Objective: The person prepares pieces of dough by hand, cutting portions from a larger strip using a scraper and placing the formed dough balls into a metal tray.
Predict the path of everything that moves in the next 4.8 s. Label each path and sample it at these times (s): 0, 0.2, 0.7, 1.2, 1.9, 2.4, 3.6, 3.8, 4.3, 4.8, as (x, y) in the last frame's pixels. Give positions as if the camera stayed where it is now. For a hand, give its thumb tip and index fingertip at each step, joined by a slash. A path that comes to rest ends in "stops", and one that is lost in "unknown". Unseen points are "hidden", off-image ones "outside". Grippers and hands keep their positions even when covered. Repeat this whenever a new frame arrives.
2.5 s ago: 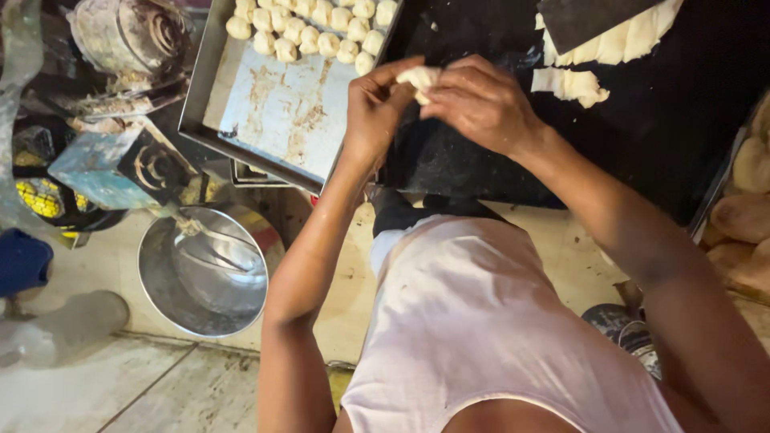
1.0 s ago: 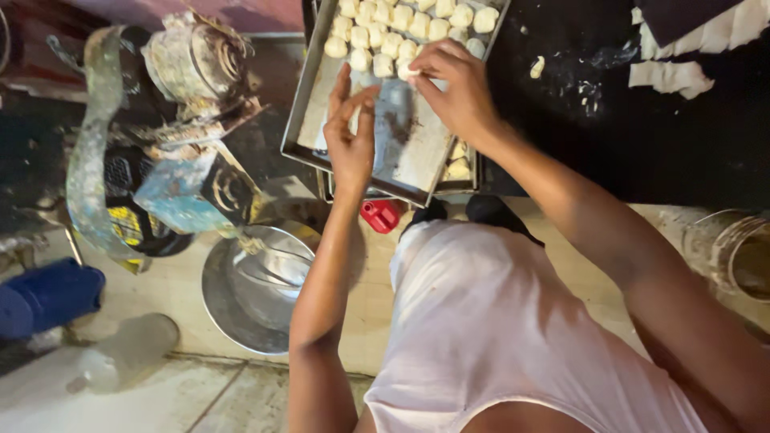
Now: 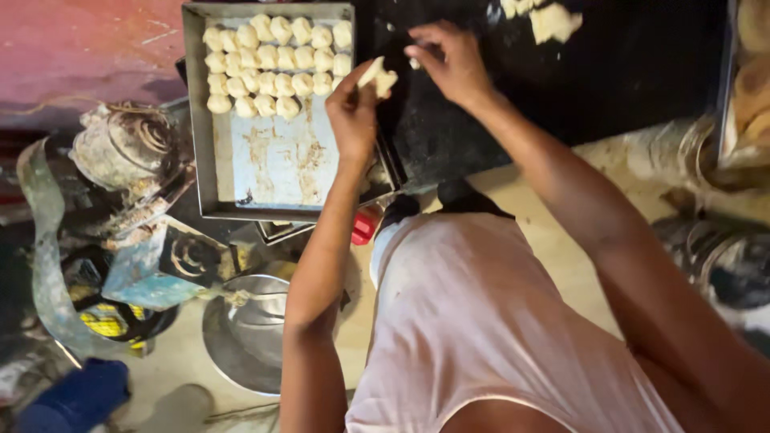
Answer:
small dough piece: (378, 78) (367, 85) (391, 115) (349, 113) (347, 125) hidden (374, 101) stops
small dough piece: (553, 22) (553, 22) (553, 22) (553, 22) (553, 22) (553, 22) (455, 71) (453, 71) (407, 86) (396, 61)
left hand: (379, 87)/(378, 63) (378, 97)/(364, 68) (381, 104)/(382, 81) (369, 104)/(360, 92) (358, 119)/(356, 88) (296, 119)/(292, 81) (439, 76)/(443, 50) (449, 88)/(456, 61) (417, 89)/(412, 76) (395, 89)/(384, 54)
right hand: (413, 68)/(407, 51) (411, 77)/(398, 70) (404, 124)/(384, 98) (417, 103)/(410, 94) (370, 118)/(356, 105) (361, 129)/(344, 116) (457, 94)/(447, 71) (466, 78)/(460, 52) (463, 107)/(454, 71) (414, 97)/(413, 84)

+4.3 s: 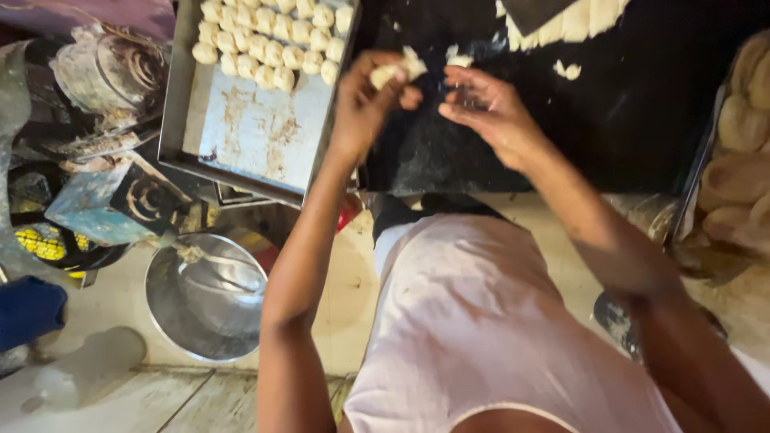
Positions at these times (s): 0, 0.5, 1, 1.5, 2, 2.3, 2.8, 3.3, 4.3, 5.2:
small dough piece: (397, 70) (378, 42) (377, 45) (385, 99) (367, 112) (382, 68) (366, 81) stops
small dough piece: (458, 58) (458, 58) (458, 58) (458, 58) (458, 58) (458, 58) (494, 46) (453, 61) (448, 90) (433, 82)
left hand: (404, 75)/(402, 61) (378, 65)/(378, 26) (383, 51)/(380, 32) (383, 90)/(404, 71) (381, 123)/(393, 85) (366, 71)/(363, 40) (411, 91)/(420, 60) (433, 74)/(430, 52) (448, 91)/(452, 67) (425, 91)/(431, 63)
right hand: (442, 107)/(444, 68) (394, 79)/(395, 64) (425, 113)/(423, 104) (406, 91)/(408, 68) (382, 129)/(386, 81) (396, 72)/(395, 49) (496, 52)/(495, 39) (480, 77)/(470, 61) (461, 97)/(461, 87) (443, 111)/(445, 90)

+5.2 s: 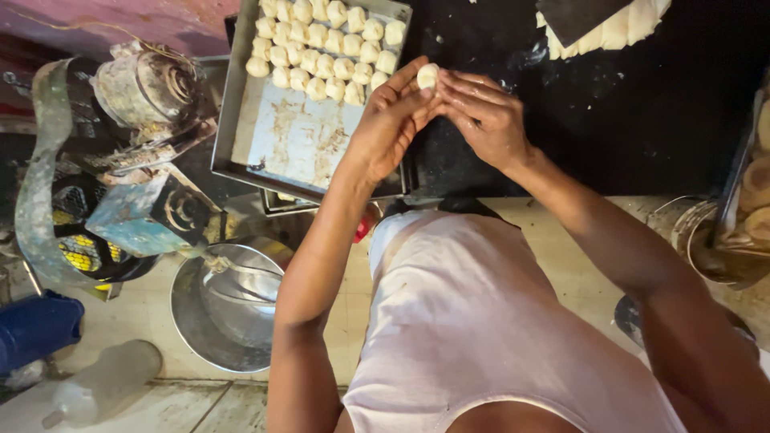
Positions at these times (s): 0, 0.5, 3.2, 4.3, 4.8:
dark metal dough scraper: (580, 16) (580, 16) (580, 16) (580, 16) (553, 83)
small dough piece: (427, 77) (425, 107) (453, 75) stops
long dough strip: hidden hidden (522, 38) (606, 27) (556, 61)
left hand: (420, 87)/(426, 61) (414, 100)/(424, 80) (475, 65)/(471, 45) (452, 100)/(474, 68) (463, 89)/(470, 76)
right hand: (439, 106)/(439, 85) (433, 122)/(431, 90) (560, 91)/(556, 47) unknown

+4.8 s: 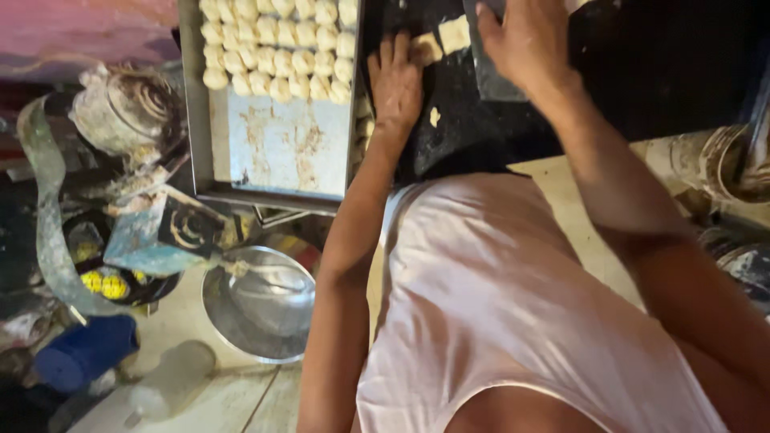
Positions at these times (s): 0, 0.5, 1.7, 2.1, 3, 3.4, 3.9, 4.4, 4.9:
dark metal dough scraper: (496, 51) (535, 46) outside (502, 16) stops
small dough piece: (426, 49) (409, 50) (425, 39) (331, 92) (324, 110) (267, 130) (244, 174) (196, 142) (183, 134)
left hand: (416, 70)/(420, 54) (393, 44)/(395, 30) (404, 55)/(401, 26) (372, 39)/(361, 43) (372, 81)/(372, 71) (337, 90)/(338, 63) (334, 129)/(334, 93) (264, 115)/(238, 92) (376, 82)/(376, 60)
right hand: (482, 28)/(502, 6) (531, 25)/outside outside (391, 70)/(383, 40) (392, 74)/(381, 44) (349, 109)/(338, 91) (326, 116)/(309, 76) (270, 102)/(257, 85) (454, 110)/(445, 100)

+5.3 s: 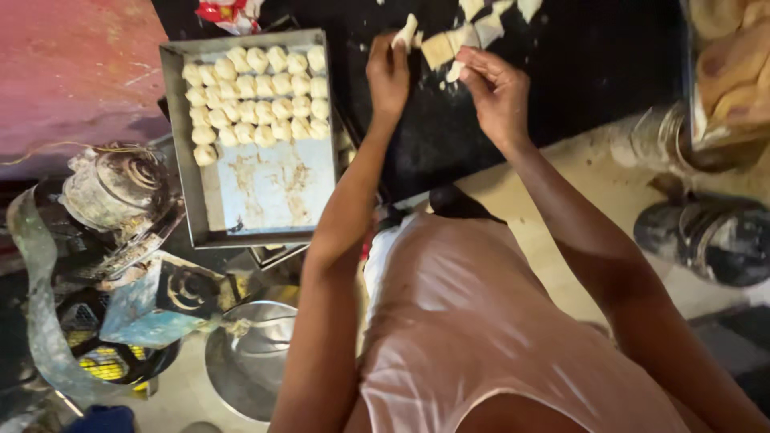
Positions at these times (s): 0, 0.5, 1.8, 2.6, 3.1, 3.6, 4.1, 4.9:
small dough piece: (405, 32) (350, 105) (358, 108) (304, 132) (278, 143) stops
small dough piece: (437, 51) (437, 51) (437, 51) (443, 27) (445, 16) (423, 45) (424, 57) (384, 101)
left hand: (400, 37)/(403, 30) (360, 93)/(357, 75) (356, 110)/(346, 87) (345, 137)/(309, 105) (441, 60)/(417, 15) (400, 50)/(405, 40) (412, 70)/(407, 46) (383, 104)/(377, 100)
right hand: (458, 76)/(459, 53) (375, 109)/(359, 86) (421, 111)/(411, 90) (390, 54)/(381, 43) (454, 15)/(446, 2) (442, 60)/(431, 47) (436, 66)/(425, 57) (395, 90)/(384, 87)

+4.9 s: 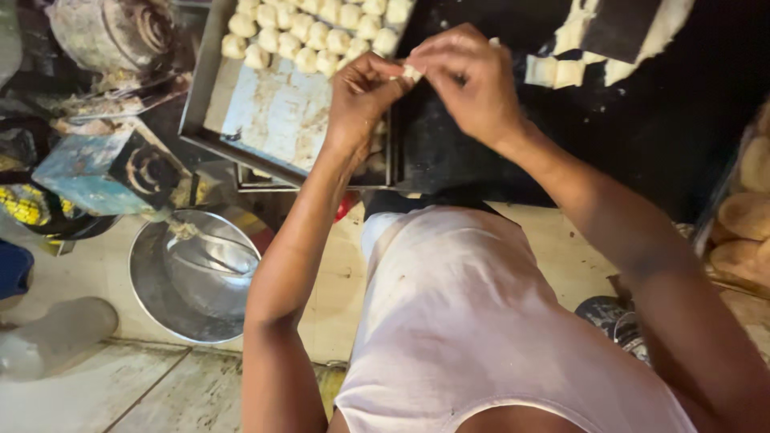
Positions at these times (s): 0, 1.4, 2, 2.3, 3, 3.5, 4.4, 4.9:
small dough piece: (411, 73) (339, 74) stops
small dough piece: (541, 71) (538, 51) (528, 55) (501, 65) (455, 66) (460, 87) (418, 81) (398, 79)
small dough piece: (569, 73) (569, 73) (569, 73) (569, 73) (569, 73) (569, 73) (560, 87) (555, 93)
left hand: (408, 78)/(405, 71) (466, 80)/(473, 44) (514, 78)/(523, 53) (494, 73)/(488, 49) (442, 83)/(447, 48) (457, 90)/(466, 68) (374, 103)/(386, 85) (550, 108)/(572, 71)
right hand: (427, 70)/(418, 61) (554, 55)/(549, 63) (528, 65)/(523, 39) (542, 40)/(544, 53) (468, 106)/(466, 88) (506, 99)/(521, 71) (508, 56)/(504, 56) (562, 98)/(569, 81)

